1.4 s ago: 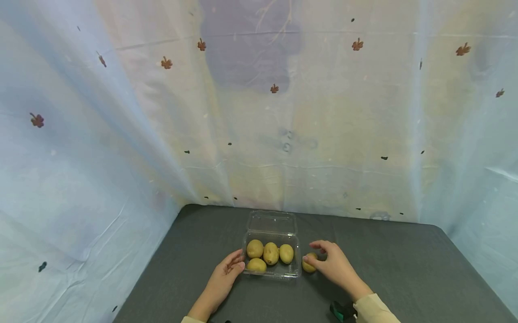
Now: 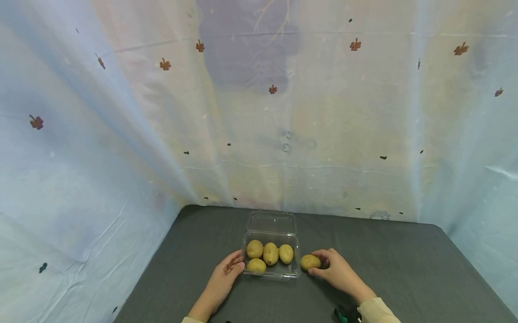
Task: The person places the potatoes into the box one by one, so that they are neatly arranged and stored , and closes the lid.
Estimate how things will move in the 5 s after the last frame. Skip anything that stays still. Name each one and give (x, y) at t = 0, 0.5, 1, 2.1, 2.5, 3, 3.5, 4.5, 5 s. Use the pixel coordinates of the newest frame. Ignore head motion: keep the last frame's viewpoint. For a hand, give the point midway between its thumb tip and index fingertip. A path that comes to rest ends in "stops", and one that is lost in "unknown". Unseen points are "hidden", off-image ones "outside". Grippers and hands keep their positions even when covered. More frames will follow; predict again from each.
yellow potato: (310, 262) (311, 263) (312, 263) (290, 257) (282, 259) (280, 262) (277, 263) (278, 269) (278, 269)
right hand: (306, 264) (305, 266) (306, 267) (284, 258) (275, 262) (273, 265) (272, 264) (281, 248) (294, 238)

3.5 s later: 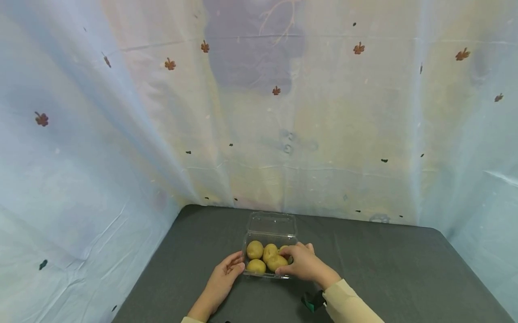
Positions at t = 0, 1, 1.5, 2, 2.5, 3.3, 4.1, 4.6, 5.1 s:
left hand: (239, 259) (240, 260) (241, 262) (241, 263) (239, 253) (242, 237) stops
right hand: (273, 265) (281, 249) (295, 239) (293, 238) (293, 239) (294, 238) (294, 239) (296, 238) (299, 237)

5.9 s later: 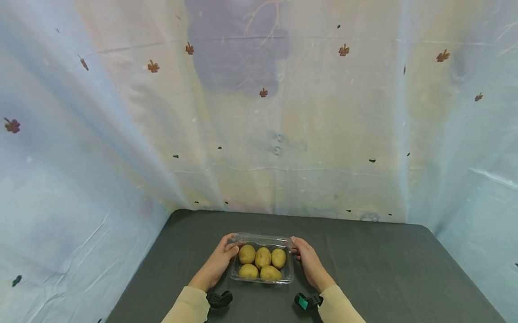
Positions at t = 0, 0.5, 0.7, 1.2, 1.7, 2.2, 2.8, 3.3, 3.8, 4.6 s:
left hand: (233, 241) (226, 238) (225, 243) (228, 256) (230, 266) (230, 273) (231, 273) (233, 276) stops
right hand: (289, 240) (287, 241) (286, 244) (287, 261) (287, 276) (285, 279) stops

